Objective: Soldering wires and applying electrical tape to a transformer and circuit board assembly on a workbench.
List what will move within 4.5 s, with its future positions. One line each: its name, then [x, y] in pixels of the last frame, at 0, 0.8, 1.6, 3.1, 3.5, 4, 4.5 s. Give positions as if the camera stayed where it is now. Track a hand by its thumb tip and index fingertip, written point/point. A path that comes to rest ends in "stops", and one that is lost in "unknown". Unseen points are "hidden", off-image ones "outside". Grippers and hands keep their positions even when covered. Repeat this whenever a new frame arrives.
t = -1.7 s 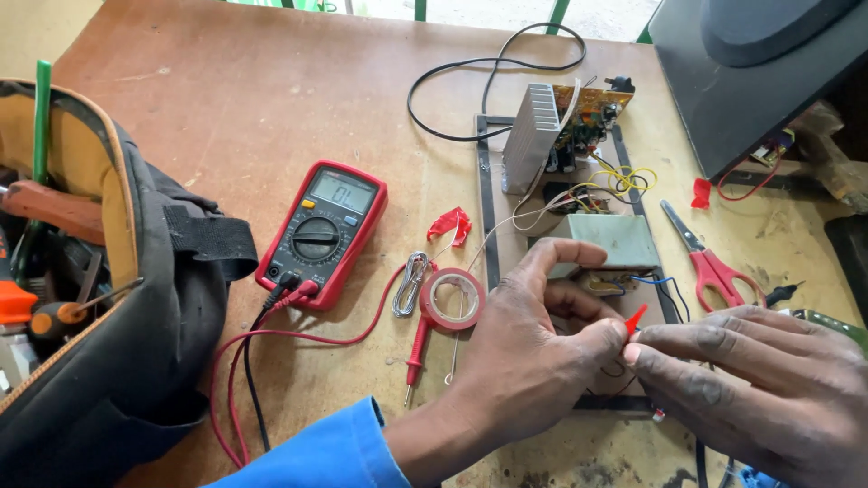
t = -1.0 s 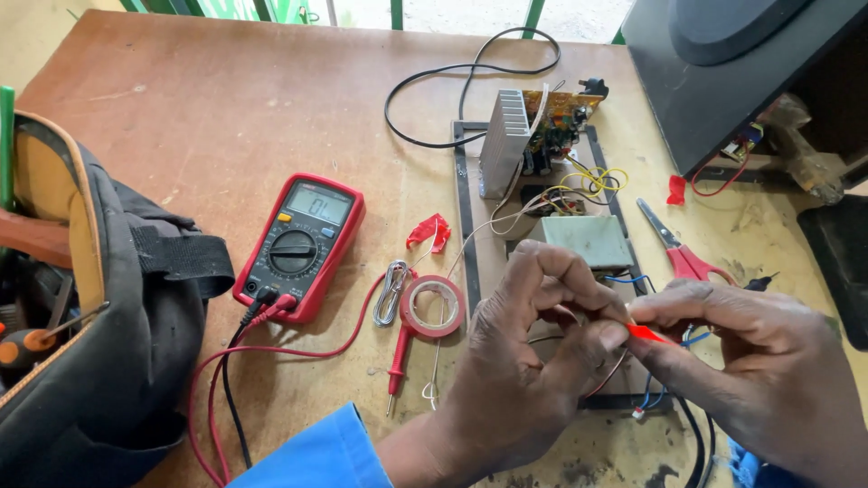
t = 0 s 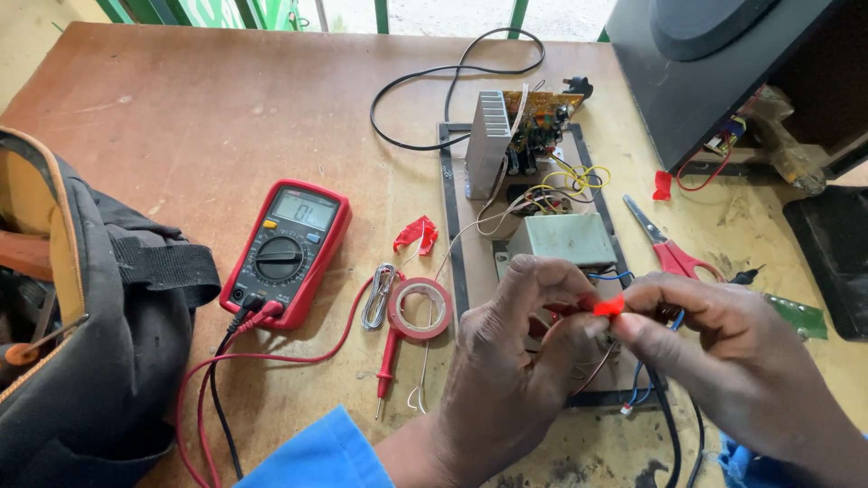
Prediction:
strip of red electrical tape: [609, 308] [618, 304] [587, 337] [584, 308] [610, 318] [601, 329] [605, 329]
black power cord with red and blue leads: [671, 427] [658, 423] [648, 432] [667, 445] [685, 439] [676, 422] [676, 424]
left hand: [594, 317]/[585, 292] [590, 314]/[586, 306] [583, 286]/[572, 260] [598, 336]/[561, 233] [592, 326]/[605, 287] [568, 329]/[584, 278] [604, 342]/[569, 295]
right hand: [621, 329]/[610, 334] [605, 340]/[606, 327] [609, 327]/[597, 306] [616, 334]/[604, 319] [619, 328]/[589, 326] [629, 316]/[597, 327] [613, 341]/[599, 350]

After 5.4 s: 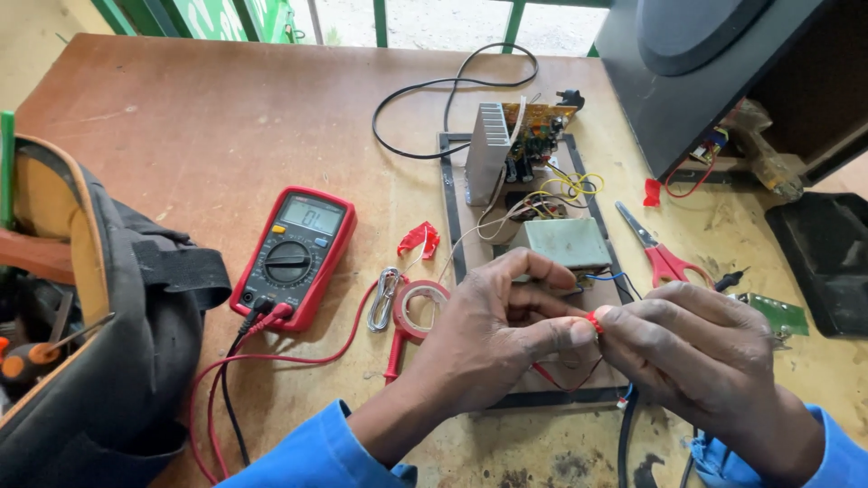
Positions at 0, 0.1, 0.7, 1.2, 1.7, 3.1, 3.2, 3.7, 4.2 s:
black power cord with red and blue leads: [625, 431] [625, 432] [649, 415] [655, 418] [654, 418] [642, 428] [644, 429] [652, 422] [646, 425]
left hand: [589, 330]/[570, 293] [590, 326]/[564, 287] [576, 315]/[554, 292] [570, 310]/[570, 291] [582, 312]/[587, 314] [564, 346]/[570, 327] [565, 345]/[572, 329] [582, 321]/[577, 331] [581, 321]/[572, 330]

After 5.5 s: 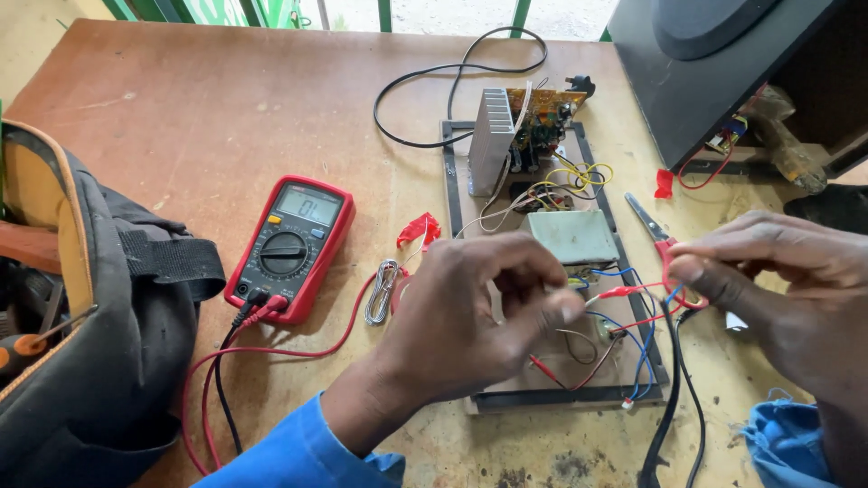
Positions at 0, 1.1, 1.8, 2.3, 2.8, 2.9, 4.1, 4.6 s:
strip of red electrical tape: [617, 291] [596, 360] [612, 300] [616, 301] [613, 305] [613, 305] [623, 312] [585, 348]
black power cord with red and blue leads: [675, 380] [686, 442] [682, 407] [688, 398] [686, 399] [687, 399] [698, 378] [671, 421]
thin grey transformer wire: [580, 336] [580, 336] [580, 336] [580, 336] [550, 351] [549, 354] [551, 338] [544, 336]
left hand: [575, 300]/[562, 299] [508, 312]/[544, 298] [509, 331]/[536, 301] [517, 345]/[515, 320] [520, 338]/[527, 335] [519, 338]/[524, 332] [520, 286]/[533, 296] [514, 333]/[517, 334]
right hand: [675, 261]/[681, 246] [641, 407]/[626, 386] [626, 309]/[628, 312] [639, 304]/[644, 305] [633, 308]/[636, 308] [632, 310]/[635, 308] [707, 268]/[698, 266] [665, 372]/[638, 325]

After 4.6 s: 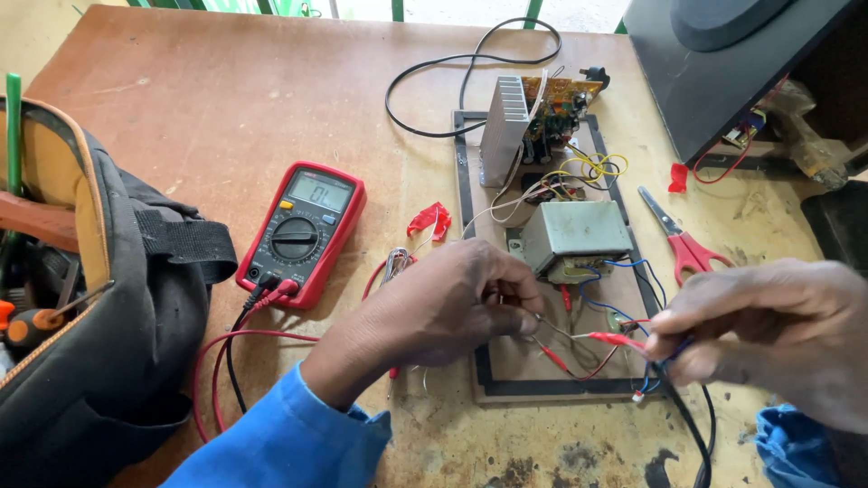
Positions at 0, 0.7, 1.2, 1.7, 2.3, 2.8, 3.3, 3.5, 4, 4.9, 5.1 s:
strip of red electrical tape: [609, 338] [597, 343] [587, 347] [616, 332] [548, 322] stops
black power cord with red and blue leads: [688, 418] [643, 425] [645, 435] [660, 429] [624, 445] [618, 444] [620, 442] [619, 442] [601, 454] [580, 436] [581, 438]
thin grey transformer wire: [557, 329] hidden hidden [555, 334] [533, 342] [543, 333] [554, 324] [557, 321] [565, 326] [549, 307] [548, 304]
left hand: [527, 326]/[530, 327] [615, 353]/[578, 348] [603, 321]/[579, 323] [519, 344]/[533, 326] [540, 328]/[546, 330] [544, 344]/[547, 339] [541, 331]/[539, 333] [541, 326]/[542, 323] [537, 312]/[538, 314] [532, 315]/[531, 325] [529, 313]/[538, 318]
right hand: [682, 368]/[655, 320] [623, 370]/[606, 313] [609, 371]/[603, 354] [623, 339]/[623, 335] [571, 367]/[560, 354] [562, 380]/[556, 358] [570, 362]/[574, 355] [575, 352]/[583, 349] [561, 357]/[573, 350] [546, 325]/[557, 324] [541, 328]/[554, 323]

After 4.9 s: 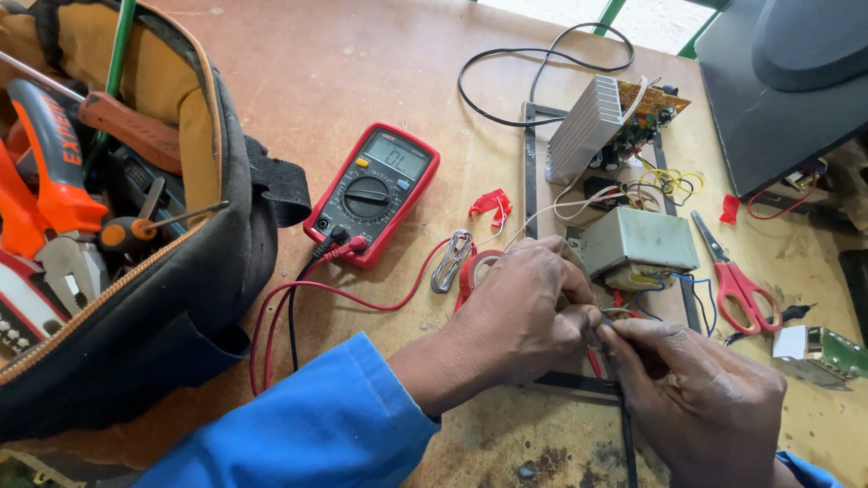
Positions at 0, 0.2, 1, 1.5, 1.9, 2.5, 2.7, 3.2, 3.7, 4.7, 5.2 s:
black power cord with red and blue leads: [628, 436] [631, 438] [637, 418] [622, 416] [600, 421] [594, 423] [591, 425] [595, 425] [589, 443] [596, 471] [588, 482]
left hand: [591, 315]/[586, 325] [590, 312]/[593, 319] [597, 312]/[594, 313] [593, 312]/[591, 314] [594, 316]/[594, 314] [596, 318]/[591, 319] [598, 318]/[588, 322] [599, 319]/[595, 318] [617, 338]/[601, 316] [616, 338]/[622, 322] [598, 345]/[603, 307]
right hand: [605, 327]/[618, 328] [602, 329]/[618, 326] [622, 334]/[640, 279] [633, 327]/[615, 311] [630, 358]/[626, 361] [620, 339]/[612, 314] [612, 339]/[604, 307] [620, 322]/[619, 326] [621, 325]/[621, 323] [634, 335]/[646, 331] [629, 384]/[613, 350]

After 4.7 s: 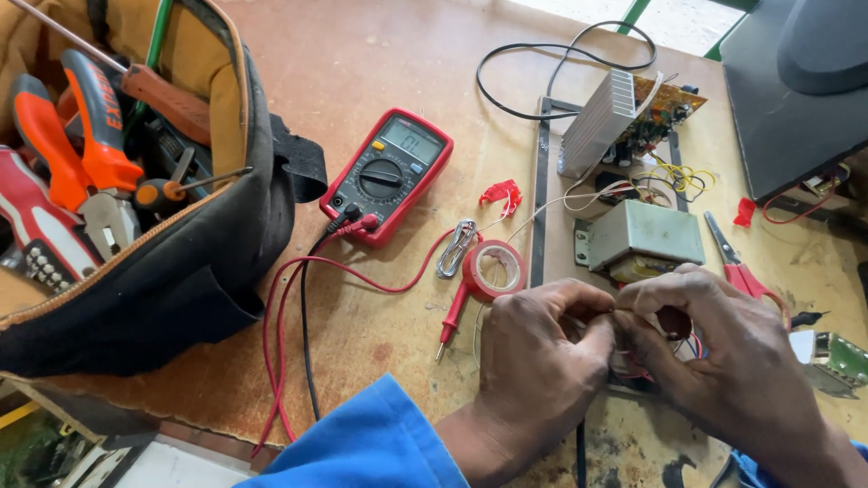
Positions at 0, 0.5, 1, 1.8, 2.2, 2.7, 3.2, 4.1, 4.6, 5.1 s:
left hand: [608, 319]/[616, 306] [591, 327]/[598, 290] [591, 334]/[595, 284] [597, 331]/[587, 289] [598, 330]/[585, 289] [593, 331]/[582, 290] [593, 325]/[574, 288] [602, 342]/[575, 294] [586, 335]/[574, 295] [588, 336]/[580, 299]
right hand: [628, 321]/[640, 317] [617, 363]/[604, 330] [620, 326]/[613, 310] [639, 338]/[603, 308] [631, 321]/[609, 306] [634, 319]/[620, 311] [644, 340]/[601, 299] [639, 340]/[600, 314] [613, 353]/[602, 319] [618, 324]/[641, 364]

